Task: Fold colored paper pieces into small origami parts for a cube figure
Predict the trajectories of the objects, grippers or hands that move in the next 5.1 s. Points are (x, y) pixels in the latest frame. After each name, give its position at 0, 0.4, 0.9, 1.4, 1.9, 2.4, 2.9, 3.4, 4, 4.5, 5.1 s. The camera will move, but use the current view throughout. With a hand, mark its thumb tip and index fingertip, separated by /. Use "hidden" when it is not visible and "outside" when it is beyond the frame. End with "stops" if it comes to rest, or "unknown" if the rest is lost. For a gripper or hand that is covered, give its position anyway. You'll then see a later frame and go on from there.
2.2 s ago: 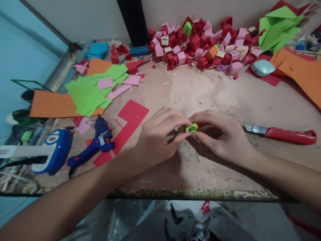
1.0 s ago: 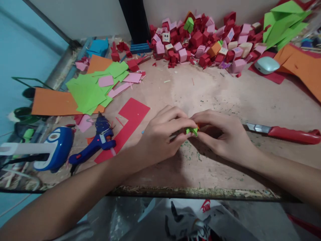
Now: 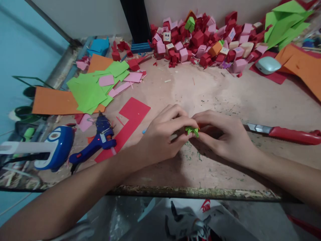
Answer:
orange and green paper cube figure: (192, 131) (193, 126) (193, 125) (196, 123) (197, 124) (198, 127) (197, 125) (195, 123) (194, 122) (194, 121) (193, 119)
left hand: (190, 130)/(198, 130) (193, 130)/(195, 126) (191, 129)/(195, 122) (194, 132)/(198, 119) (192, 128)/(196, 123) (192, 130)/(196, 127) (195, 133)/(197, 119) (193, 127)/(195, 117) (194, 127)/(196, 117) (196, 130)/(200, 117) (193, 126)/(195, 116)
right hand: (194, 137)/(190, 130) (193, 135)/(190, 126) (196, 135)/(190, 121) (198, 130)/(193, 116) (203, 126)/(195, 118) (201, 124)/(195, 121) (201, 127)/(196, 114) (197, 128)/(194, 113) (196, 128)/(193, 116) (196, 126)/(194, 115) (196, 133)/(191, 112)

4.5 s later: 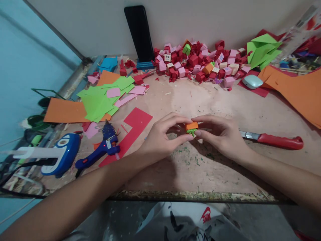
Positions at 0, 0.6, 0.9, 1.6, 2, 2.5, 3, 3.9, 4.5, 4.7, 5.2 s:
left hand: (193, 136)/(196, 125) (191, 133)/(192, 124) (193, 135)/(194, 126) (192, 134)/(195, 124) (191, 134)/(194, 124) (192, 134)/(194, 124) (191, 134)/(193, 123) (191, 133)/(192, 122) (191, 135)/(194, 117) (193, 139)/(195, 118) (187, 130)/(189, 119)
right hand: (193, 133)/(191, 123) (193, 139)/(189, 120) (191, 137)/(191, 125) (192, 136)/(191, 124) (192, 136)/(191, 124) (192, 137)/(190, 126) (191, 136)/(189, 126) (192, 135)/(189, 129) (194, 133)/(190, 117) stops

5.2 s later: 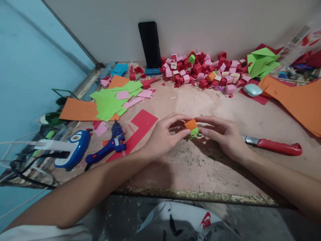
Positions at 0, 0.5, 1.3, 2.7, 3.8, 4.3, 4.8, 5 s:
orange and green paper cube figure: (192, 127) (187, 127) (187, 127) (185, 124) (188, 134) (194, 143) stops
left hand: (190, 131)/(192, 121) (182, 129)/(191, 124) (184, 129)/(188, 127) (176, 122)/(183, 121) (192, 139)/(196, 129) (198, 158)/(201, 134) (195, 150)/(197, 137) (197, 153)/(196, 141)
right hand: (200, 130)/(195, 120) (200, 126)/(197, 120) (200, 131)/(193, 127) (195, 135)/(186, 123) (200, 127)/(193, 118) (219, 84)/(217, 78) (163, 88)/(157, 85) (182, 86)/(178, 84)

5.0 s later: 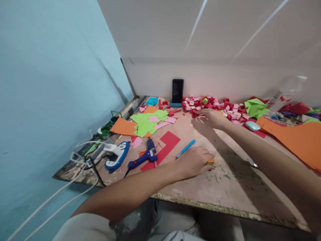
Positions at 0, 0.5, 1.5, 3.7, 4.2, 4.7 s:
orange and green paper cube figure: (211, 161) (215, 171) (215, 168) stops
blue pen: (186, 149) (194, 133) (270, 142) (287, 117) (292, 117) hidden
small translucent pen cap: (178, 156) (183, 132) (204, 146) (190, 144) stops
left hand: (215, 170)/(213, 160) (220, 181)/(220, 167) (201, 147)/(200, 145) (159, 122)/(165, 121) (211, 140)/(207, 129) (234, 141)/(233, 144)
right hand: (200, 118)/(196, 116) (199, 137)/(198, 136) (246, 132)/(251, 132) (259, 121)/(274, 114) (261, 126)/(273, 117) unknown

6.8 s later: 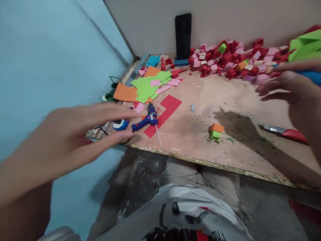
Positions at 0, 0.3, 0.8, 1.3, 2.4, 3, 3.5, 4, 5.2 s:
orange and green paper cube figure: (216, 131) (216, 131) (211, 122) (207, 107) (207, 108) (205, 108) (205, 110) stops
blue pen: (306, 76) (297, 93) (247, 104) (227, 105) (227, 104) (236, 102) (231, 110) (229, 112) (225, 112)
left hand: (136, 132)/(140, 115) (212, 151)/(218, 120) (213, 127)/(213, 122) (211, 113)/(211, 106) (212, 114)/(212, 106) (205, 112)/(210, 105) (203, 114)/(209, 106) (203, 116)/(209, 108) (203, 116)/(209, 109)
right hand: (272, 80)/(276, 71) (265, 85)/(257, 82) (234, 103)/(231, 92) (213, 114)/(215, 96) (212, 112)/(214, 97) (222, 106)/(227, 88) (219, 112)/(215, 106) (216, 111)/(213, 109) (213, 113)/(210, 111)

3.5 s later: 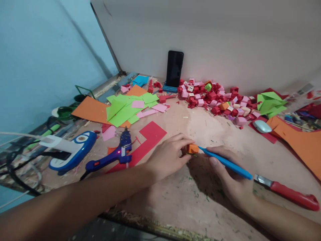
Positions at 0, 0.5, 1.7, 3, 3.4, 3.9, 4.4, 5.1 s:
blue pen: (226, 163) (223, 164) (218, 162) (219, 161) (221, 161) (221, 161) (222, 160) (224, 161)
right hand: (211, 160)/(208, 153) (207, 158)/(204, 156) (203, 159)/(200, 156) (204, 158)/(201, 156) (206, 157)/(203, 155) stops

